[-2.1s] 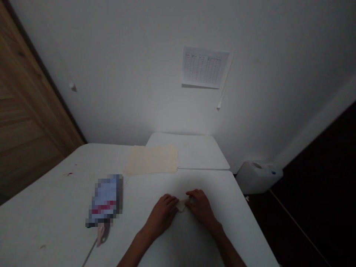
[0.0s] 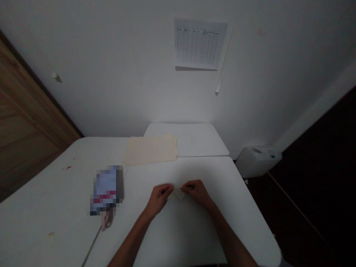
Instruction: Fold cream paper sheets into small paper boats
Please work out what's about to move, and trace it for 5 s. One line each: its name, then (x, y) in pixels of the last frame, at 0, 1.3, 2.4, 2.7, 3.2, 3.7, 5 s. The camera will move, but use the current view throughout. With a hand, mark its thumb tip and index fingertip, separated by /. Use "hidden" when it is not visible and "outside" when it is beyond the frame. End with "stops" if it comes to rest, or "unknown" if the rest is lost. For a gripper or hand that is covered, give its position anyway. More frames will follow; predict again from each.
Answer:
folded cream paper boat: (178, 193) (182, 187) (189, 188) (189, 188) (185, 187) (181, 188) (174, 191)
left hand: (174, 187)/(175, 193) (178, 190)/(180, 191) (177, 192)/(186, 183) (178, 191)/(186, 183) (178, 191)/(183, 185) (176, 191)/(179, 185) (167, 195)/(170, 187)
right hand: (182, 188)/(181, 190) (187, 186)/(185, 186) (196, 193)/(193, 188) (196, 191)/(195, 191) (191, 186)/(188, 187) (191, 189)/(184, 183) (183, 192)/(174, 185)

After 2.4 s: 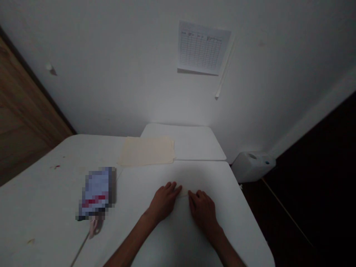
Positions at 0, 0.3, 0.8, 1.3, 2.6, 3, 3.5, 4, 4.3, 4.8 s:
folded cream paper boat: (184, 192) (185, 192) (180, 191) (177, 192) (169, 195) (173, 194) (181, 192) (183, 193) (175, 196) (170, 196)
left hand: (172, 196)/(182, 187) (173, 195)/(181, 187) (173, 195)/(178, 189) (171, 195)/(174, 189) (162, 199)/(165, 191) (162, 199)/(164, 192) (176, 194)/(179, 194) (169, 201)/(174, 195) (163, 203)/(170, 199) (164, 202)/(171, 194)
right hand: (191, 198)/(188, 192) (192, 196)/(190, 195) (187, 191)/(184, 191) (186, 194)/(179, 187) (179, 197)/(170, 189) (189, 194)/(182, 186) (189, 195)/(182, 186) (195, 201)/(192, 194) (185, 190)/(186, 194) (174, 194)/(167, 188)

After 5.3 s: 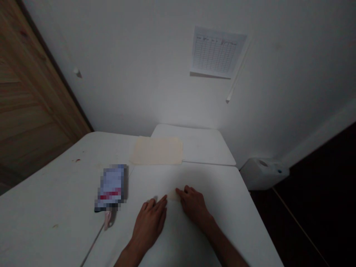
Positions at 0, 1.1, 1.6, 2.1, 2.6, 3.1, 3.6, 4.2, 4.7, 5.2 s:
folded cream paper boat: (173, 196) (187, 196) (182, 196) (182, 196) (183, 196) (187, 194) (186, 190) (182, 210) (180, 216) (182, 200)
left hand: (164, 210)/(168, 200) (175, 206)/(179, 196) (176, 201)/(180, 197) (169, 201)/(177, 198) (167, 201)/(174, 198) (174, 200)/(177, 201) (184, 193)/(185, 191) (183, 192)/(184, 195) (184, 194)/(183, 199) (178, 198)/(180, 197)
right hand: (183, 197)/(176, 190) (199, 203)/(196, 195) (188, 200)/(185, 197) (194, 202)/(188, 199) (199, 202)/(193, 198) (195, 190)/(197, 182) (191, 188)/(189, 183) (187, 189)/(183, 191) (185, 191)/(182, 198) (192, 190)/(188, 188)

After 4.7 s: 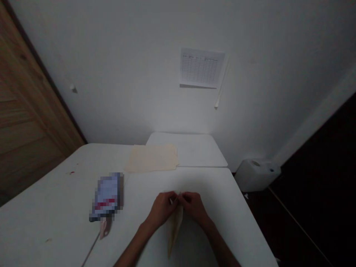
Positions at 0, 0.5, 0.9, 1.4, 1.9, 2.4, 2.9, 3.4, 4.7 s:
folded cream paper boat: (176, 221) (178, 205) (179, 199) (176, 197) (176, 197) (176, 198) (176, 200) (176, 204) (175, 200)
left hand: (179, 199)/(178, 204) (173, 203)/(176, 202) (170, 200)/(171, 200) (164, 196)/(165, 196) (165, 197)/(168, 193) (166, 195)/(167, 196) (164, 198)/(163, 201) (171, 199)/(170, 203) (165, 196)/(164, 204)
right hand: (180, 196)/(178, 203) (187, 195)/(183, 192) (192, 192)/(190, 189) (190, 195)/(189, 196) (189, 197)/(187, 199) (190, 196)/(188, 197) (188, 197)/(184, 200) (187, 197)/(183, 199) (189, 196)/(186, 200)

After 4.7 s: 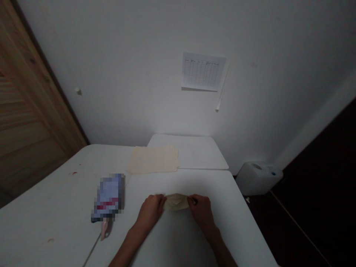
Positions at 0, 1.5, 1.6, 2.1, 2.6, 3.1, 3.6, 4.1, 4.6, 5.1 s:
folded cream paper boat: (176, 202) (176, 213) (172, 214) (176, 201) (177, 203) (175, 198) stops
left hand: (165, 198)/(164, 206) (174, 200)/(170, 195) (177, 203)/(175, 199) (175, 195)/(173, 206) (175, 196)/(172, 210) (170, 193)/(171, 202) (170, 194)/(169, 189) (169, 182)/(169, 179) (165, 183)/(167, 183) (166, 185)/(167, 185)
right hand: (190, 198)/(187, 203) (189, 196)/(190, 204) (188, 195)/(189, 203) (182, 197)/(181, 201) (184, 198)/(182, 203) (181, 199)/(180, 204) (184, 204)/(182, 215) (184, 206)/(184, 215) (185, 207)/(183, 214) (186, 204)/(186, 213)

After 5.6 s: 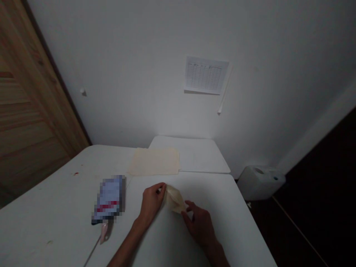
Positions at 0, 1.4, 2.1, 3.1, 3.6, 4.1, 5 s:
folded cream paper boat: (175, 200) (180, 195) (185, 191) (211, 177) stops
left hand: (166, 186)/(167, 186) (177, 197)/(176, 205) (177, 191)/(177, 198) (173, 201)/(174, 200) (170, 196)/(171, 195) (169, 174)/(167, 170) (169, 172)/(169, 169)
right hand: (184, 213)/(184, 204) (186, 214)/(183, 216) (192, 209)/(189, 212) (214, 190)/(213, 189) (215, 189)/(214, 187) (199, 203)/(195, 204) (199, 204)/(196, 205)

